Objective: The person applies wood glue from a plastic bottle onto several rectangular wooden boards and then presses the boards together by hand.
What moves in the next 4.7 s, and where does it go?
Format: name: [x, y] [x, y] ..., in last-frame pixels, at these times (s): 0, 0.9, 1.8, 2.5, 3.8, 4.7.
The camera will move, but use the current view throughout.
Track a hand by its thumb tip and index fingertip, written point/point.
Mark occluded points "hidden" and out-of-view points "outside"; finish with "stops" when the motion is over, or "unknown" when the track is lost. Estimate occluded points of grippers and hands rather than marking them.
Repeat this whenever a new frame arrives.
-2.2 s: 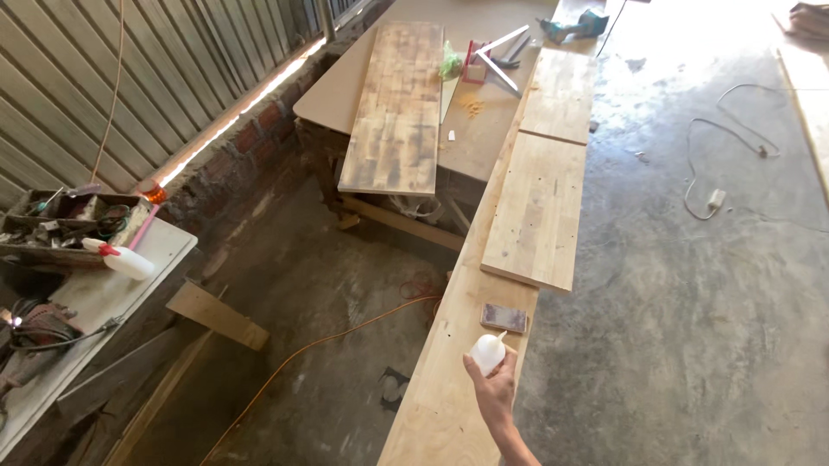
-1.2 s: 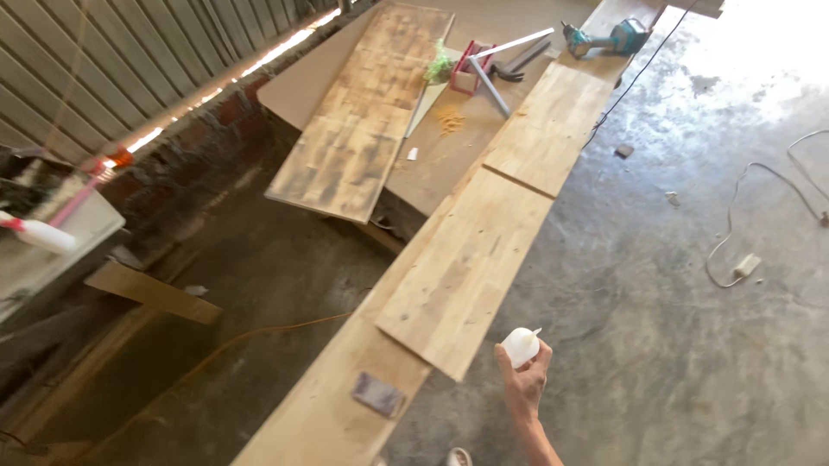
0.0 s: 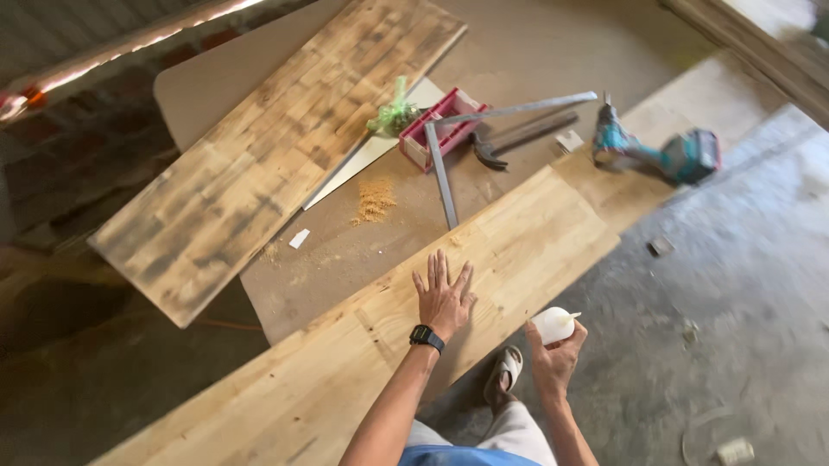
white plastic glue bottle: [553, 325] [585, 253] [514, 235] [503, 231] [549, 219] [546, 219]
left hand: [475, 293]/[469, 260] [483, 251]/[460, 230] [446, 255]/[416, 247] [434, 264]/[412, 255] [446, 259]/[433, 246] [496, 272]/[493, 278]
right hand: [531, 323]/[563, 319] [570, 260]/[589, 246] [515, 251]/[510, 224] [507, 243]/[503, 224] [537, 235]/[548, 208] [534, 233]/[545, 209]

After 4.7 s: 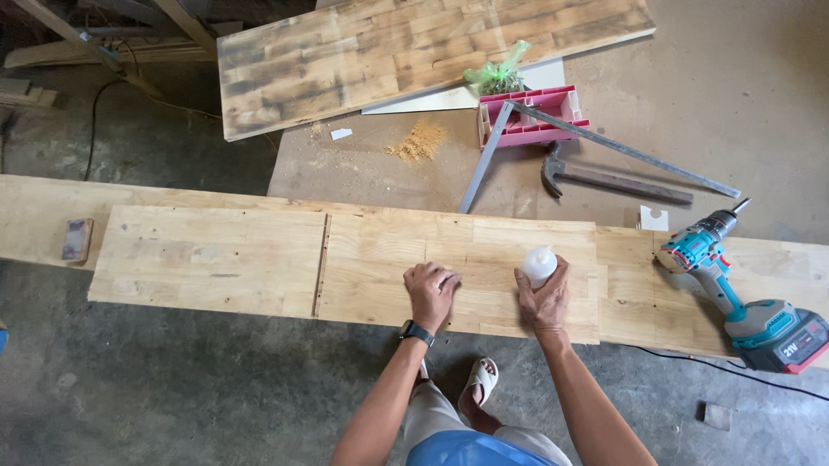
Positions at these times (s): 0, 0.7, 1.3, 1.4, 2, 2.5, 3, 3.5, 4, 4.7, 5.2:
left hand: [461, 276]/[455, 279] [451, 276]/[445, 264] [449, 266]/[440, 269] [447, 270]/[440, 270] [455, 262]/[440, 269] [453, 263]/[440, 268] [455, 274]/[441, 270] [454, 271]/[440, 269] [454, 265]/[439, 266] [461, 272]/[439, 268] [453, 263]/[444, 260]

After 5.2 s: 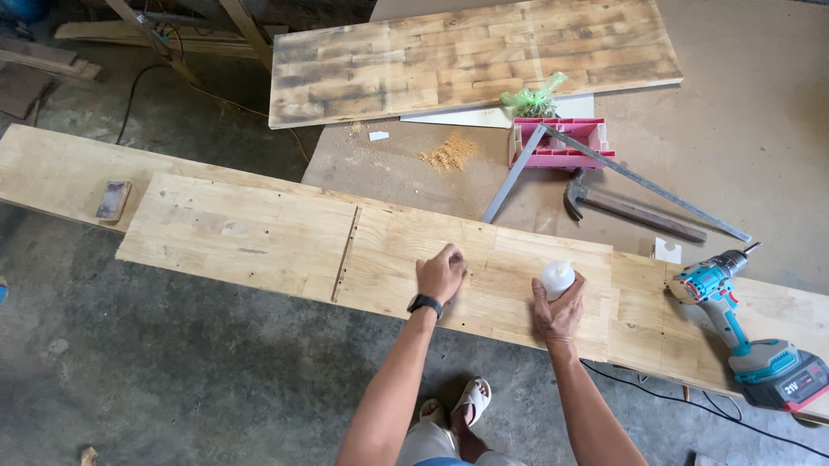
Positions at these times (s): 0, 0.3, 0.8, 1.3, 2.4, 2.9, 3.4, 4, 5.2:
white plastic glue bottle: [557, 278] [558, 278] [559, 278] [558, 277] [559, 277] [558, 277] [551, 286] [507, 306] [505, 297]
left hand: [471, 266]/[462, 263] [469, 285]/[475, 275] [475, 280]/[456, 262] [475, 272]/[457, 263] [471, 273]/[456, 263] [476, 269]/[456, 264] [455, 247]/[450, 251] [438, 294]/[433, 256] [427, 329]/[435, 260]
right hand: [534, 278]/[567, 272] [534, 279]/[568, 273] [534, 278]/[568, 272] [534, 278]/[568, 272] [535, 278]/[569, 271] [536, 279]/[568, 273] [525, 291]/[552, 280] [494, 320]/[514, 301] [498, 309]/[513, 294]

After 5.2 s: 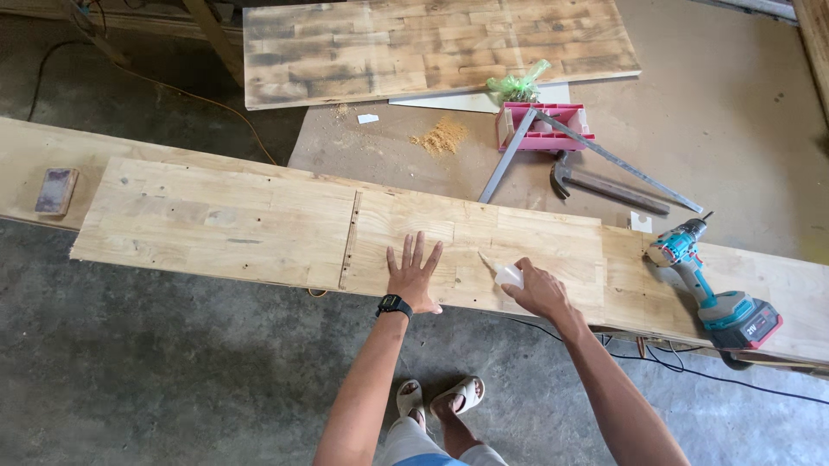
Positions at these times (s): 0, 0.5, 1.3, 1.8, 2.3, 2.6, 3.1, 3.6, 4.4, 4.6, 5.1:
white plastic glue bottle: [509, 276] [508, 275] [566, 251] [564, 258] [563, 256] [561, 251] stops
left hand: [435, 313]/[440, 244] [436, 314]/[440, 244] [450, 292]/[437, 245] [415, 171]/[419, 175] [427, 157]/[427, 159] [453, 219]/[449, 219] [475, 256]/[472, 257] [473, 256]/[468, 251] [470, 258]/[473, 248] [465, 263]/[476, 246] [478, 276]/[483, 248]
right hand: [505, 287]/[515, 272] [502, 286]/[513, 272] [542, 253]/[580, 247] [540, 259]/[576, 253] [538, 254]/[572, 249] stops

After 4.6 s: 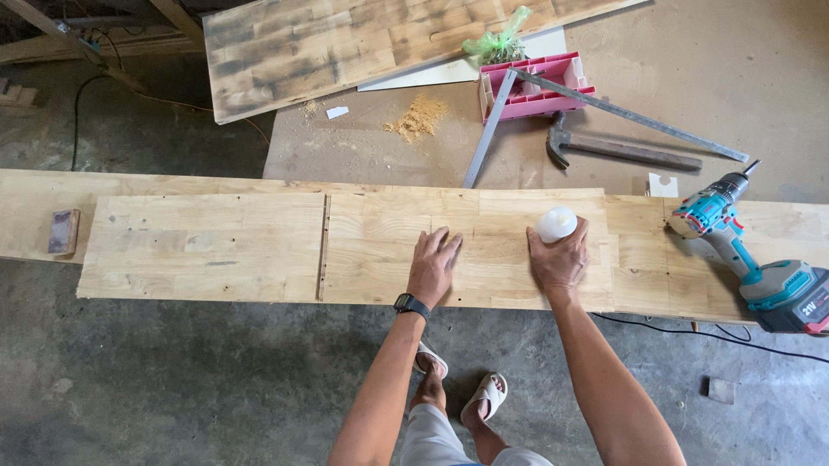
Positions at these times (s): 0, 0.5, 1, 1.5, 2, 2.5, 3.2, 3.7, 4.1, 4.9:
left hand: [451, 253]/[461, 234] [464, 268]/[467, 236] [469, 273]/[466, 244] [467, 274]/[458, 243] [458, 304]/[459, 278] [462, 314]/[459, 275] [417, 228]/[416, 224] [419, 139]/[417, 143] [412, 156]/[412, 159] [463, 298]/[452, 295]

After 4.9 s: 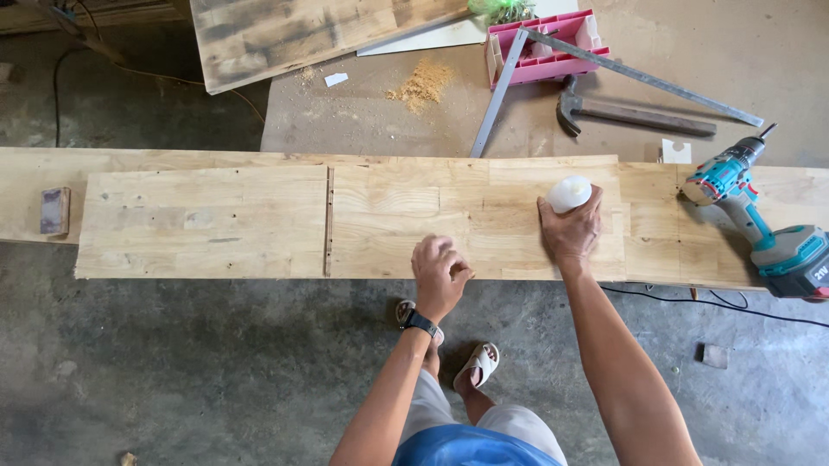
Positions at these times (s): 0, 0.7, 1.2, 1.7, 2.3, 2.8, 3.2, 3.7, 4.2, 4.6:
white plastic glue bottle: [569, 194] [569, 194] [569, 194] [568, 194] [569, 193] [569, 193] [569, 194] [570, 192] [571, 192] [577, 238]
left hand: [472, 270]/[461, 266] [476, 271]/[454, 239] stops
right hand: [540, 202]/[583, 190] [540, 201]/[581, 190] [540, 201]/[582, 189] [542, 201]/[581, 189] [542, 201]/[583, 188] [543, 200]/[583, 188] [543, 201]/[583, 188] [542, 201]/[583, 188] [543, 202]/[583, 189] [538, 254]/[592, 220]

